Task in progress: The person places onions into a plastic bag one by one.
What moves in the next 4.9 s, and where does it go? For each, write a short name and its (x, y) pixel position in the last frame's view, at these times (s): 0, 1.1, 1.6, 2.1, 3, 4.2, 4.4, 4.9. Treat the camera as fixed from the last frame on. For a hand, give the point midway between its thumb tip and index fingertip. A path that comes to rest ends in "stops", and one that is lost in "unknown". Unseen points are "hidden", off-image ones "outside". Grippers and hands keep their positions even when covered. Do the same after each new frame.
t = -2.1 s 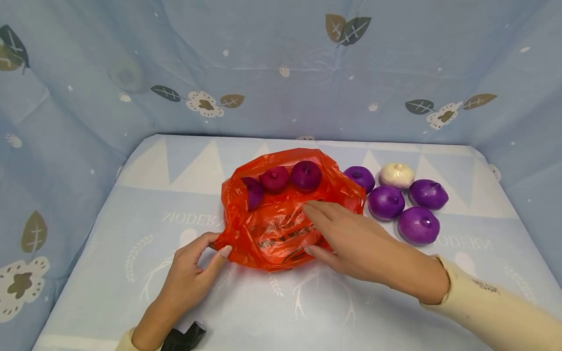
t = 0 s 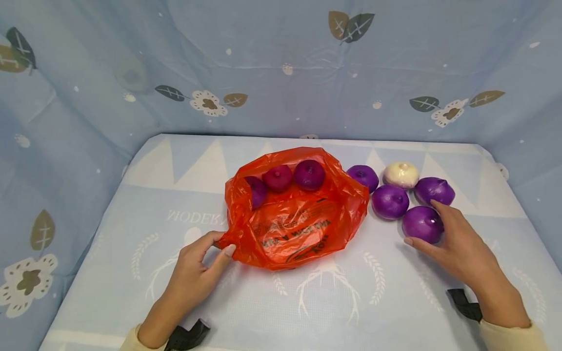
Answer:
purple onion: (422, 224) (421, 223) (420, 224) (420, 228) (419, 225) (417, 226) (413, 227) (409, 228)

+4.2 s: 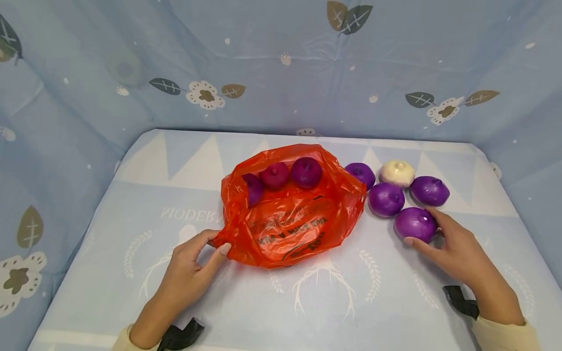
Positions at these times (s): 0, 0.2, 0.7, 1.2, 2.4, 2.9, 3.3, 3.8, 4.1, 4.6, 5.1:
purple onion: (415, 225) (411, 227) (407, 229) (398, 234) (340, 245) (294, 226) (270, 223) (259, 218) (257, 219) (256, 222) (254, 224)
right hand: (414, 224) (410, 227) (407, 229) (396, 235) (338, 245) (290, 229) (265, 223) (255, 218) (256, 222) (254, 223) (252, 224)

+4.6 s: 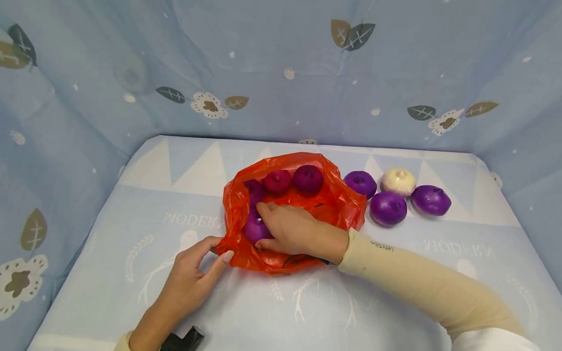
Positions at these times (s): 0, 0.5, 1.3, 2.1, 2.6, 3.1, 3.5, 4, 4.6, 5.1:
right hand: (255, 229) (254, 230) (273, 233) (319, 233) (366, 215) (377, 208) stops

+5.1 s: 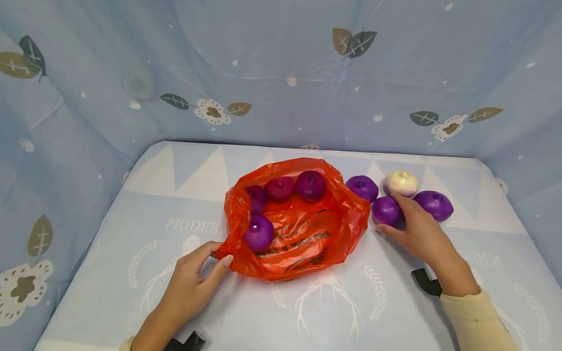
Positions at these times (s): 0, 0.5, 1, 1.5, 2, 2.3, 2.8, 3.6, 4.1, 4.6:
purple onion: (387, 212) (388, 213) (390, 213) (390, 215) (393, 215) (394, 216) (372, 229) (301, 219) (287, 218) (287, 214)
right hand: (382, 210) (383, 212) (383, 212) (383, 214) (391, 216) (391, 218) (365, 232) (296, 222) (282, 219) (283, 215)

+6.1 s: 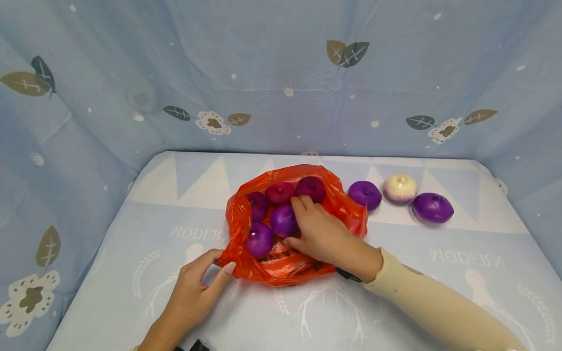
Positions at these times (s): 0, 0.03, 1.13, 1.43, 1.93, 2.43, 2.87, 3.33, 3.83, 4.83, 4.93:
right hand: (286, 222) (286, 221) (375, 221) (399, 212) (425, 200) (427, 201) (432, 205) (429, 208) stops

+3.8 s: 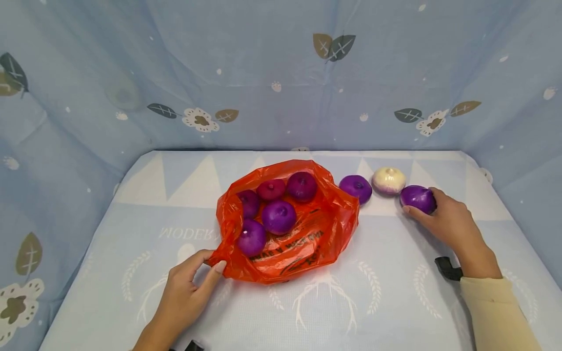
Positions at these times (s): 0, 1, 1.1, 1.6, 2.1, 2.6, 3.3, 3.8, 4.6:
oval purple onion: (418, 200) (418, 200) (419, 201) (419, 202) (415, 203) (405, 208) (348, 225) (301, 230) (303, 209)
right hand: (415, 201) (417, 202) (417, 203) (419, 203) (411, 205) (401, 211) (345, 230) (297, 232) (301, 210)

